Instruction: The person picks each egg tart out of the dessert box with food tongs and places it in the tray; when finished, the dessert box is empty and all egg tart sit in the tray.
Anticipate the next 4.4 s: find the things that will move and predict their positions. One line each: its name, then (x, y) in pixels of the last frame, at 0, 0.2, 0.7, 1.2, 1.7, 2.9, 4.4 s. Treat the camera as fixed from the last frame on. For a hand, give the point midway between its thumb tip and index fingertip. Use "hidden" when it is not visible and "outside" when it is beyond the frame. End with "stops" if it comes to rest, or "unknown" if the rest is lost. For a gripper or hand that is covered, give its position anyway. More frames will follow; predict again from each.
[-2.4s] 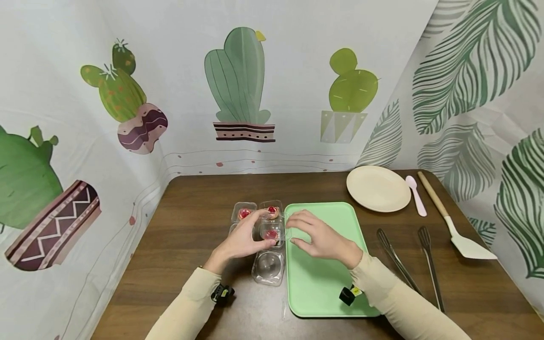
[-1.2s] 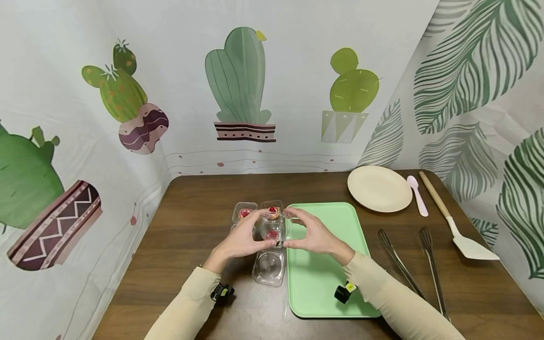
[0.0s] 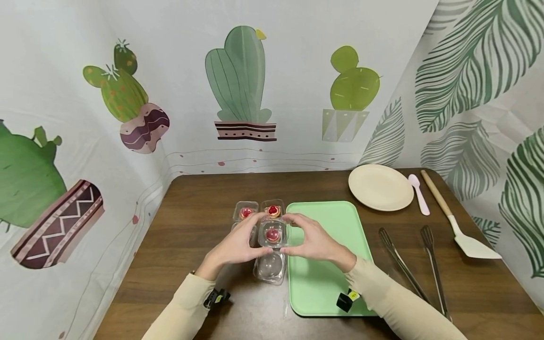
clear plastic dome lid: (272, 234) (272, 237) (270, 256) (268, 286) (270, 298) stops
left hand: (270, 232) (269, 236) (265, 257) (263, 287) (264, 297) (246, 223) (246, 210)
right hand: (282, 234) (281, 237) (277, 258) (277, 288) (279, 299) (254, 206) (256, 207)

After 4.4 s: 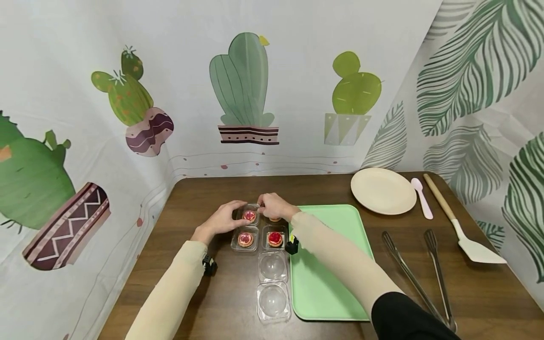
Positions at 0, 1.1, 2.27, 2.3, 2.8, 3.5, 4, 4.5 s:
clear plastic dome lid: (249, 215) (249, 215) (251, 214) (251, 215) (249, 212) (249, 213) (249, 212) (255, 206)
right hand: (259, 210) (259, 208) (256, 205) (256, 205) (254, 206) (257, 208) (258, 206) (266, 201)

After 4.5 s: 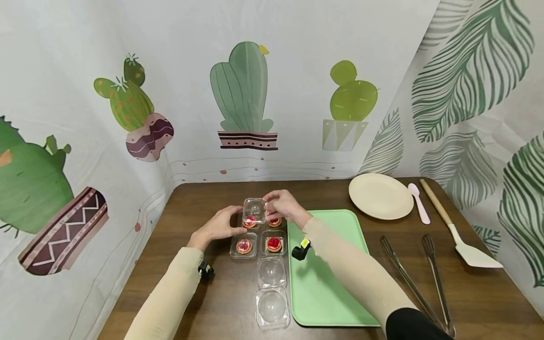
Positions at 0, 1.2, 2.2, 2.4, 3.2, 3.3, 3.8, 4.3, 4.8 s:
clear plastic dome lid: (254, 210) (269, 203) (273, 213) (273, 216) (273, 220) (273, 220) (272, 223) (249, 236) (239, 261)
left hand: (246, 220) (246, 220) (260, 212) (265, 214) (268, 220) (268, 221) (268, 223) (245, 237) (232, 263)
right hand: (265, 205) (281, 199) (287, 224) (288, 227) (289, 223) (291, 219) (280, 224) (258, 237) (245, 263)

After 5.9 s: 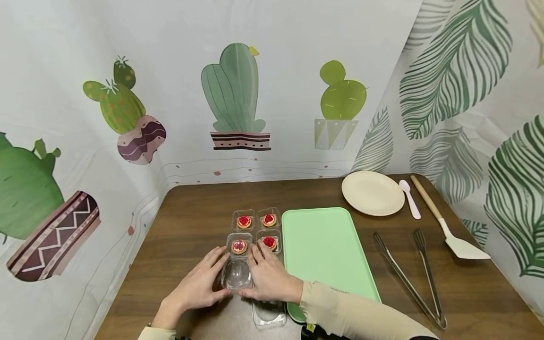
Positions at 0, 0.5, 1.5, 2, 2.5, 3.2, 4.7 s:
left hand: (231, 273) (230, 272) (233, 245) stops

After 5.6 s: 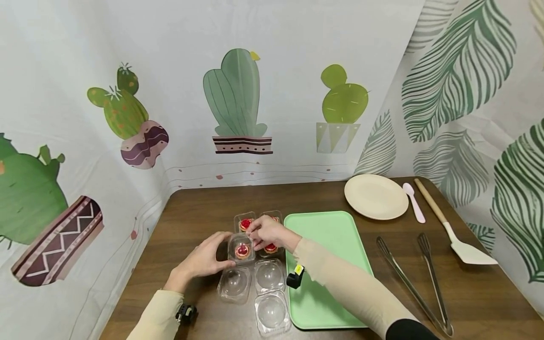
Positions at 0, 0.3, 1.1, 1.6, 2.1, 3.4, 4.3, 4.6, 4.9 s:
clear plastic dome lid: (241, 248) (243, 246) (247, 225) (252, 224) (257, 224) (262, 228) (263, 229) (262, 231) (248, 246)
left hand: (236, 250) (236, 251) (237, 252) (236, 251) (236, 251) (258, 227) (259, 228) (257, 229) (246, 247)
right hand: (248, 238) (250, 234) (260, 221) (266, 221) (270, 228) (279, 239) (274, 226) (270, 229) (257, 246)

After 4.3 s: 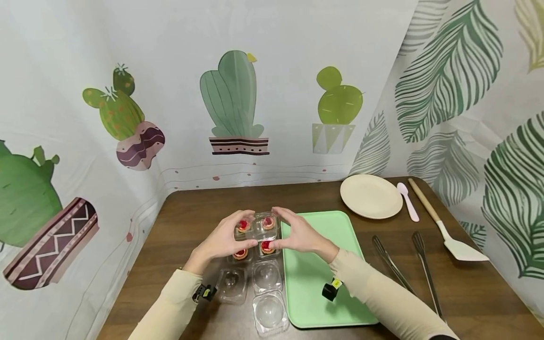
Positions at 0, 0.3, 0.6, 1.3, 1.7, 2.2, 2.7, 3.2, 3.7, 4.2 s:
clear plastic dome lid: (261, 229) (260, 231) (246, 246) (233, 291) (233, 309) (234, 319) stops
left hand: (257, 228) (255, 229) (243, 247) (226, 293) (228, 310) (230, 320) (231, 317) (234, 286) (235, 249) (233, 222)
right hand: (271, 226) (267, 229) (255, 246) (242, 294) (241, 309) (245, 312) (245, 315) (260, 289) (299, 252) (362, 229)

